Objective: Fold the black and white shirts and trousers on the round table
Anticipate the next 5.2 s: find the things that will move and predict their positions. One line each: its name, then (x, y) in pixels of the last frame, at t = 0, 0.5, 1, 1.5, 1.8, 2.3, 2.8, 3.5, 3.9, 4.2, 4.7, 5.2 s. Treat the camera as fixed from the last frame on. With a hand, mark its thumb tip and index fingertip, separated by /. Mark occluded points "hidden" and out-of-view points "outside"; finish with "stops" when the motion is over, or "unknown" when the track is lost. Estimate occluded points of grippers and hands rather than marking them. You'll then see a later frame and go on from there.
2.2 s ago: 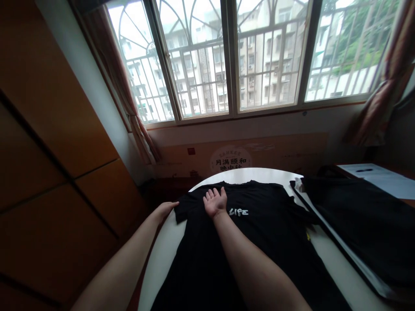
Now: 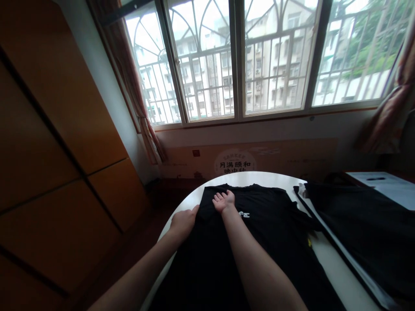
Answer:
black printed T-shirt: (248, 249) (243, 247) (245, 247) (248, 252) (248, 252) (247, 242) (242, 237) (241, 239) (239, 235) (238, 235) (240, 240) (235, 233)
left hand: (197, 218)/(200, 209) (210, 196)/(211, 193) (220, 196)/(213, 189) (220, 195)/(213, 188) (219, 194)/(213, 187) (225, 189)/(222, 180) (286, 195)/(282, 188) (281, 193)/(278, 187) (287, 195)/(283, 189) (285, 191)/(281, 185) (271, 180)/(267, 180) (282, 185)/(278, 181)
right hand: (226, 190)/(222, 188) (234, 188)/(229, 185) (240, 182)/(236, 182) (291, 169)/(286, 164) (312, 191)/(305, 185) (296, 201)/(294, 193) (306, 185)/(301, 183) (303, 192)/(300, 184) (303, 183)/(298, 182) (297, 183)/(291, 179) (297, 201)/(291, 185) unknown

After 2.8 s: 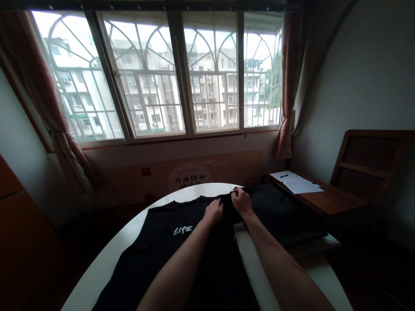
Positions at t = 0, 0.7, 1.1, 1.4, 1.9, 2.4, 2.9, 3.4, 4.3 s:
black printed T-shirt: (182, 259) (182, 262) (180, 258) (180, 258) (183, 263) (181, 257) (183, 252) (182, 256) (177, 288)
left hand: (223, 205)/(221, 199) (219, 204)/(219, 199) (225, 205)/(223, 199) (224, 201)/(222, 197) (213, 194)/(211, 194) (223, 196)/(220, 193) (226, 193)/(224, 192) (221, 193)/(223, 193) (250, 288)/(245, 254)
right hand: (234, 194)/(231, 193) (233, 199)/(232, 193) (232, 192)/(229, 192) (228, 193)/(224, 191) (227, 209)/(225, 196) unknown

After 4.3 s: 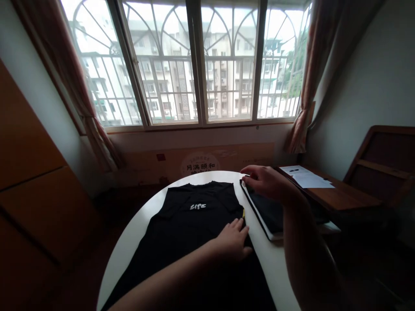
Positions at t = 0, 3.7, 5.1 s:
black printed T-shirt: (195, 244) (188, 241) (221, 249)
right hand: (242, 180)/(239, 176) (164, 190)/(164, 189) (221, 178)/(223, 179)

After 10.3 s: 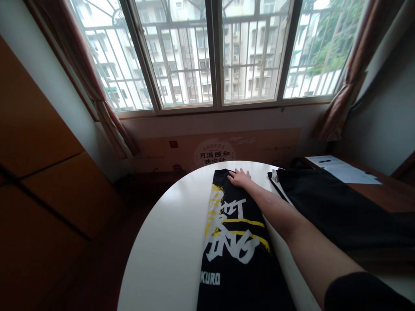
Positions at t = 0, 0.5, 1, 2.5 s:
black printed T-shirt: (240, 263) (240, 263) (240, 263) (239, 254)
right hand: (227, 176)/(229, 171) (231, 177)/(230, 169) outside outside

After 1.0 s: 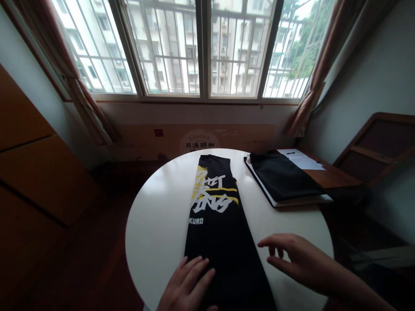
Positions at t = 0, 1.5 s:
left hand: (212, 304)/(217, 274) (172, 308)/(201, 272)
right hand: (270, 257)/(255, 245) (275, 298)/(261, 288)

